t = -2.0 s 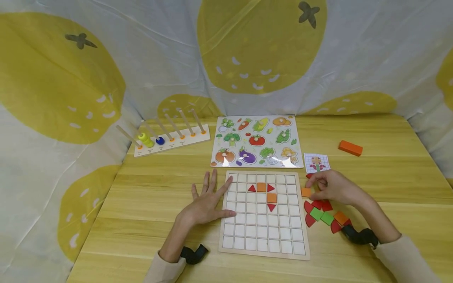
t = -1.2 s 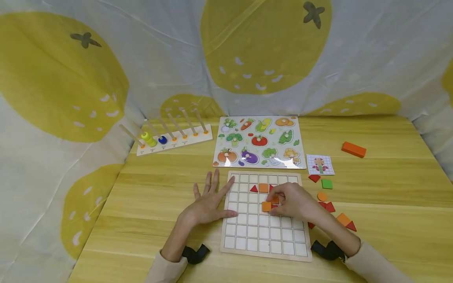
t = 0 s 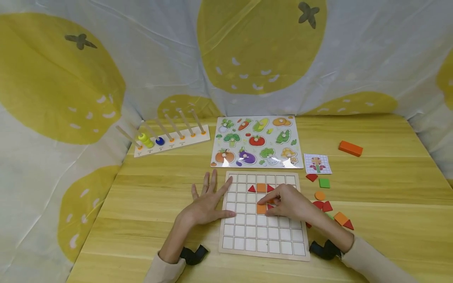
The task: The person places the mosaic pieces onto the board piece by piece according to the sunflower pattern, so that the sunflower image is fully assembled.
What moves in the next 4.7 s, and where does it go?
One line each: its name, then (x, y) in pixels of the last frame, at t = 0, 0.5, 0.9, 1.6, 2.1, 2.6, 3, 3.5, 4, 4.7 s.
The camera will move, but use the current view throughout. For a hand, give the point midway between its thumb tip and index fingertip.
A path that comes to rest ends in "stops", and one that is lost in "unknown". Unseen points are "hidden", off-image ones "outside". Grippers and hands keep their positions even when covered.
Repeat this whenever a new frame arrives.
orange round tile: (320, 195) (320, 195) (320, 195) (318, 195) (315, 191) (280, 197) (266, 199) (265, 198) (263, 197) (261, 198)
right hand: (257, 210) (274, 200) (310, 190) (314, 197) (310, 195) (276, 199) (260, 201) (259, 199) (258, 199) (259, 195)

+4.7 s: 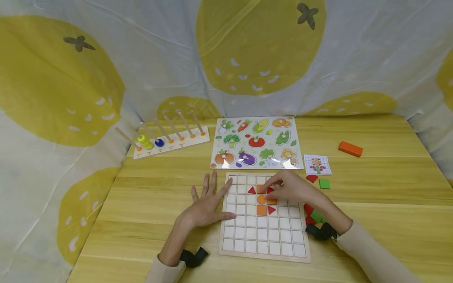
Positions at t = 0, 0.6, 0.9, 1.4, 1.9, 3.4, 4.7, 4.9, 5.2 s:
red triangle tile: (347, 226) (347, 226) (347, 226) (347, 226) (347, 226) hidden (325, 205) stops
orange square tile: (341, 219) (341, 219) (341, 219) (341, 219) (341, 219) hidden (333, 200) (330, 199) (328, 197)
green square tile: (316, 215) (316, 215) (316, 215) (316, 215) (316, 215) (315, 209) (312, 201) stops
red quarter-circle tile: (310, 222) (310, 222) (310, 222) (310, 222) (310, 222) (308, 216) (309, 209) stops
red quarter-circle tile: (308, 209) (308, 209) (308, 209) (308, 209) (308, 209) (306, 204) (305, 193) stops
red quarter-circle tile: (317, 206) (317, 206) (317, 206) (317, 206) (317, 206) (309, 197) (308, 187) stops
red quarter-circle tile: (327, 209) (327, 209) (327, 209) (324, 207) (324, 204) hidden (317, 190) stops
right hand: (259, 196) (308, 191) (322, 199) (321, 208) (331, 216) (310, 212) (321, 210) stops

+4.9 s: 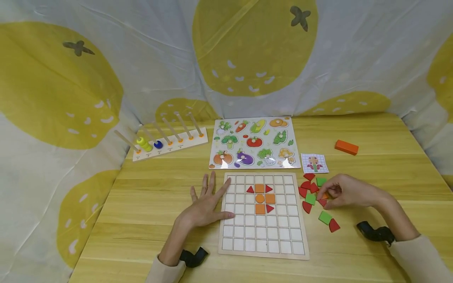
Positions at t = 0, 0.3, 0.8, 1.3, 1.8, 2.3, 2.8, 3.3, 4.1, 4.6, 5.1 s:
red triangle tile: (323, 202) (321, 203) (323, 205) (322, 204) (322, 203) (323, 205) (313, 199) (261, 202) (250, 208) stops
right hand: (318, 206) (317, 205) (319, 208) (320, 206) (320, 207) (320, 208) (310, 203) (258, 205) (245, 211) (246, 210) (259, 200)

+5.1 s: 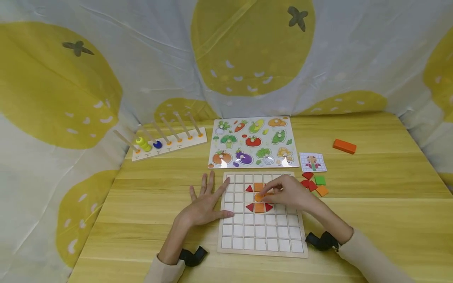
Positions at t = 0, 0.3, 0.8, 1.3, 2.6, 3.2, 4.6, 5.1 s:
orange square tile: (322, 190) (322, 190) (322, 190) (322, 192) (318, 193) (304, 190) (249, 197) (249, 197)
right hand: (258, 199) (286, 188) (317, 189) (320, 195) (319, 195) (305, 193) (245, 198) (247, 196)

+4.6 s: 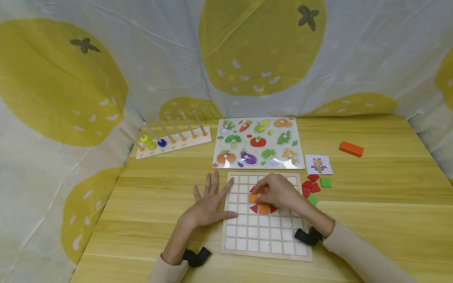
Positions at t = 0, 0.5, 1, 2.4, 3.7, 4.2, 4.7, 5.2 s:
green square tile: (313, 200) (313, 200) (313, 200) (311, 199) (313, 202) (276, 211) (267, 221) (263, 220)
right hand: (249, 199) (252, 197) (298, 195) (309, 202) (311, 205) (274, 214) (264, 224) (259, 222)

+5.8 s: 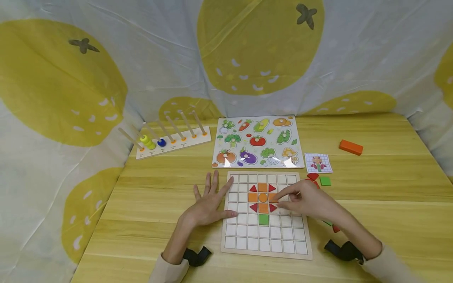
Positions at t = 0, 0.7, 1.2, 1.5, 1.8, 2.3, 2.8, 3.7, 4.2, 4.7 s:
green square tile: (326, 181) (325, 180) (324, 186) (324, 186) (330, 197) (334, 199) (329, 191) (311, 192) (270, 226) (266, 233)
right hand: (273, 205) (325, 182) (322, 188) (323, 189) (320, 189) (330, 203) (326, 194) (309, 196) (267, 229) (260, 237)

